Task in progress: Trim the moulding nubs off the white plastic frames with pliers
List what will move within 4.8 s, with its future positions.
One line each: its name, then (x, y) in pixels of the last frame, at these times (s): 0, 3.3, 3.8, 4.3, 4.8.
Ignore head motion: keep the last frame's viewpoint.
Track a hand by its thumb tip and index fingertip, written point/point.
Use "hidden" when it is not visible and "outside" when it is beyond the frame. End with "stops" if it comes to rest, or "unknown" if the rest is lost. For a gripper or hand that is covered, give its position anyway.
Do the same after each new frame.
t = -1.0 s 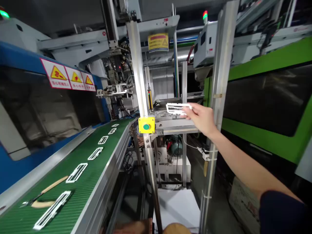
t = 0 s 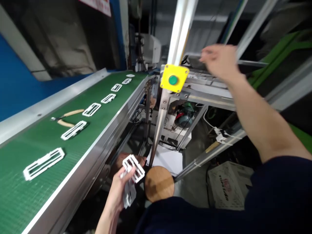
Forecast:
bunch of white plastic frames: (131, 181) hidden hidden outside outside
white plastic frame: (44, 164) (44, 164) (44, 164) (44, 164) (19, 220)
right hand: (201, 60)/(195, 60) (171, 110)/(161, 93) (158, 119)/(147, 107) (27, 180)/(27, 170) outside

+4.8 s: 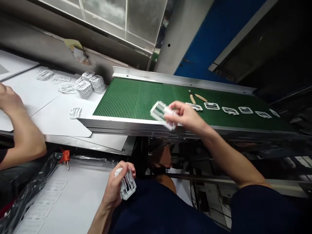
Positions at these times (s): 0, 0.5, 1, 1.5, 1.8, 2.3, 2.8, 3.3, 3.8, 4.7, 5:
wooden-handled cutting pliers: (195, 97) (195, 97) (189, 108) (177, 130) (149, 146) (139, 145) (141, 146) (141, 152) (145, 176) (140, 177) (140, 176)
bunch of white plastic frames: (127, 184) (121, 177) (112, 179) (113, 177) (113, 179) (113, 182) (108, 181) (107, 170) (114, 186) stops
white plastic frame: (163, 115) (132, 158) (124, 159) (125, 159) (126, 161) (128, 164) (130, 165) (130, 169) (128, 195) stops
left hand: (130, 165)/(131, 169) (127, 156)/(125, 158) (117, 157)/(117, 160) (118, 157)/(118, 160) (119, 159)/(118, 162) (115, 158)/(120, 161) (119, 163)/(119, 164) (120, 163)/(119, 167) (126, 181)/(126, 186) stops
right hand: (164, 119)/(166, 116) (186, 96)/(192, 93) unknown

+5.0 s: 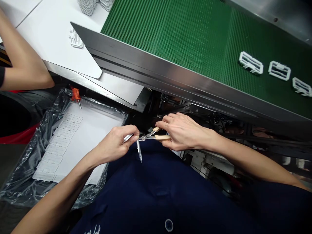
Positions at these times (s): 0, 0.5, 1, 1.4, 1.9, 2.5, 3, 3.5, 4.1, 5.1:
wooden-handled cutting pliers: (154, 135) (154, 136) (155, 137) (152, 128) (162, 126) (159, 128) (157, 132) (157, 130) (165, 122) (161, 126)
bunch of white plastic frames: (128, 138) (129, 138) (131, 140) (130, 137) (132, 142) (135, 142) (134, 144) (133, 142) (134, 134) (138, 134)
white plastic frame: (139, 150) (140, 151) (141, 153) (141, 150) (147, 140) (137, 140) (136, 141) (134, 140) (148, 126) (144, 129)
left hand: (137, 136)/(138, 141) (138, 137)/(138, 142) (140, 139)/(140, 143) (141, 136)/(139, 140) (144, 130)/(148, 129) (135, 124)/(145, 129) (137, 126)/(148, 129) (134, 123)/(146, 128) (128, 110)/(144, 115) (134, 111)/(146, 116)
right hand: (163, 140)/(158, 129) (163, 141)/(159, 131) (162, 139)/(165, 136) (147, 142)/(150, 136) (150, 137)/(156, 135) (157, 134)/(159, 129) (161, 136)/(162, 130) (159, 133)/(162, 133) (152, 133)/(157, 131) (150, 136)/(154, 134)

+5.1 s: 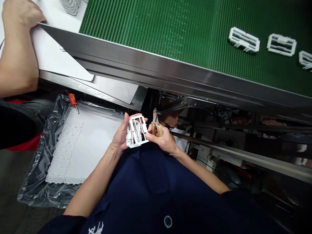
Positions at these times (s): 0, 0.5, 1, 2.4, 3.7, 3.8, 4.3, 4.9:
wooden-handled cutting pliers: (156, 125) (142, 132) outside (181, 116) (173, 114) (171, 114) (164, 117) (164, 117)
bunch of white plastic frames: (134, 135) (134, 134) (140, 134) (131, 144) (129, 130) (132, 127) (132, 127) (129, 132)
white plastic frame: (244, 40) (244, 40) (244, 40) (154, 128) (155, 129) (154, 131) (156, 136) (155, 137)
left hand: (127, 112)/(140, 115) (132, 116)/(138, 117) (148, 126)/(146, 125) (145, 128)/(143, 126) (146, 118)/(146, 117) (151, 118)/(149, 119) (153, 125)/(150, 127) (149, 127)/(145, 128)
right hand: (145, 137)/(150, 133) (141, 138)/(145, 135) (274, 33)/(282, 26) (172, 121)/(171, 126) (160, 122)/(165, 122) (158, 125)/(163, 124) (154, 129)/(159, 127) (155, 130)/(158, 126)

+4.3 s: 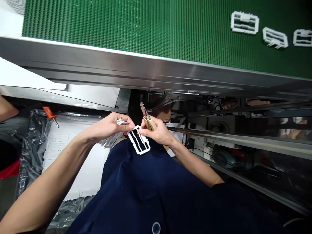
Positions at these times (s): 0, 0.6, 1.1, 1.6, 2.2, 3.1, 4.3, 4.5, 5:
wooden-handled cutting pliers: (147, 118) (148, 117) (146, 122) (142, 131) (157, 139) (156, 137) (155, 130) (154, 127) (150, 127)
bunch of white plastic frames: (114, 135) (112, 139) (111, 143) (119, 139) (123, 147) (125, 147) (126, 144) (125, 146) (128, 146)
white plastic frame: (139, 140) (140, 141) (138, 144) (136, 152) (139, 154) (141, 154) (142, 144) (141, 140) (134, 141)
left hand: (136, 128)/(134, 131) (134, 130)/(130, 131) (132, 134)/(127, 137) (133, 138)/(131, 142) (140, 139)/(139, 143) (143, 139)/(141, 142) (141, 133)/(142, 127) (133, 129)/(141, 127) (125, 127)/(139, 127)
right hand: (139, 131)/(144, 128) (140, 132)/(143, 127) (138, 139)/(143, 131) (134, 145)/(137, 139) (165, 139)/(159, 134) (167, 138)/(167, 134) (144, 143)/(151, 138) (143, 139)/(150, 137) (137, 138)/(145, 140)

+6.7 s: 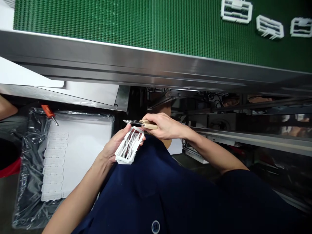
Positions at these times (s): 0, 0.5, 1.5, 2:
wooden-handled cutting pliers: (142, 124) (139, 130) (142, 127) (139, 130)

